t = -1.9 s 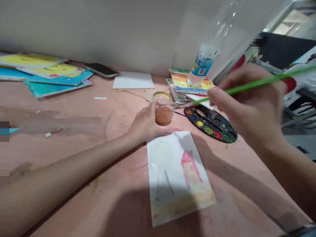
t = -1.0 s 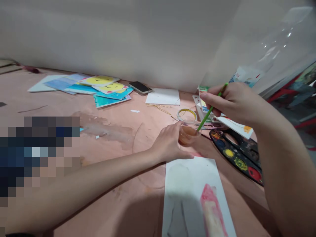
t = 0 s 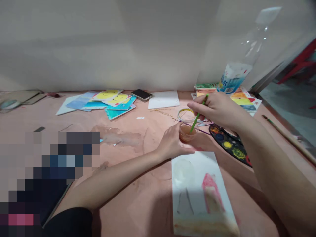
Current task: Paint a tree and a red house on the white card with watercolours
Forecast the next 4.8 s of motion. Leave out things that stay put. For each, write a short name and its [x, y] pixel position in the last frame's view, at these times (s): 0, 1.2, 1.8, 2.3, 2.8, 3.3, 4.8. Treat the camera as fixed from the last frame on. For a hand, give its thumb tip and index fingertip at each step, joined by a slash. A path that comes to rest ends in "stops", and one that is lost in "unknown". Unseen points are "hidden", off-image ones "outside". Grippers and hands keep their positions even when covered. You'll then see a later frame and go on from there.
green paintbrush: [198, 117] [192, 114] [194, 115] [197, 115] [194, 112] [191, 113] [197, 111]
left hand: [193, 152]/[187, 125] [193, 142]/[188, 125] [191, 137]/[188, 125] stops
right hand: [185, 105]/[200, 117] [179, 103]/[194, 117] [180, 103]/[197, 114] [180, 106]/[198, 116] [182, 103]/[198, 115] [181, 103]/[198, 117] [179, 102]/[196, 115]

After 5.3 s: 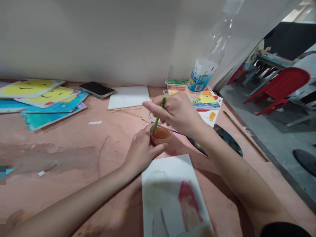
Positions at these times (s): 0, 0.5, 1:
green paintbrush: [159, 117] [176, 106] [193, 106]
right hand: [145, 101]/[166, 118] [154, 85]/[177, 113] [160, 80]/[186, 123]

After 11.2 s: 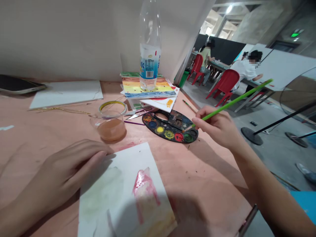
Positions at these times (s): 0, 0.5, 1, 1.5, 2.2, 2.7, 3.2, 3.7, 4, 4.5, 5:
green paintbrush: [226, 107] [215, 115] [213, 112] [212, 112] [215, 113] [217, 112] [216, 112] [216, 112] [215, 113] [215, 134] [196, 170]
left hand: [102, 155]/[110, 158] [111, 166]/[124, 157] [114, 168]/[127, 161] [116, 172]/[129, 160] [118, 171]/[129, 161] [116, 174]/[128, 161] [114, 173]/[129, 161] [117, 174]/[132, 162] [116, 174]/[131, 161] [117, 175]/[130, 162] [121, 177]/[131, 164]
right hand: [190, 119]/[196, 124] [183, 125]/[188, 131] [184, 126]/[189, 132] [184, 126]/[189, 132] [183, 126]/[188, 132] [183, 126]/[188, 132] [183, 126]/[189, 133] [183, 126]/[188, 133] [183, 126]/[187, 133] [184, 130]/[180, 130] [157, 180]/[161, 184]

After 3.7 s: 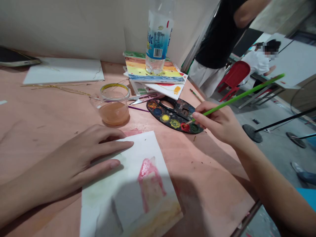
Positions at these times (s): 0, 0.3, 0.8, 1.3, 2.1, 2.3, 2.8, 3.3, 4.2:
green paintbrush: [234, 99] [232, 100] [234, 122] [207, 160] [202, 170] [201, 179] [199, 188] [198, 195] [202, 181]
left hand: [119, 159]/[134, 148] [117, 159]/[134, 147] [119, 160]/[133, 148] [123, 162]/[134, 150] [123, 163]/[133, 150] [123, 162]/[134, 150] [124, 164]/[133, 150] stops
right hand: [191, 114]/[196, 121] [192, 114]/[196, 121] [194, 117]/[191, 117] [162, 167]/[166, 172] [165, 179]/[164, 186] [164, 184]/[166, 195] [167, 191]/[166, 204] [164, 195]/[170, 210] [179, 185]/[184, 202]

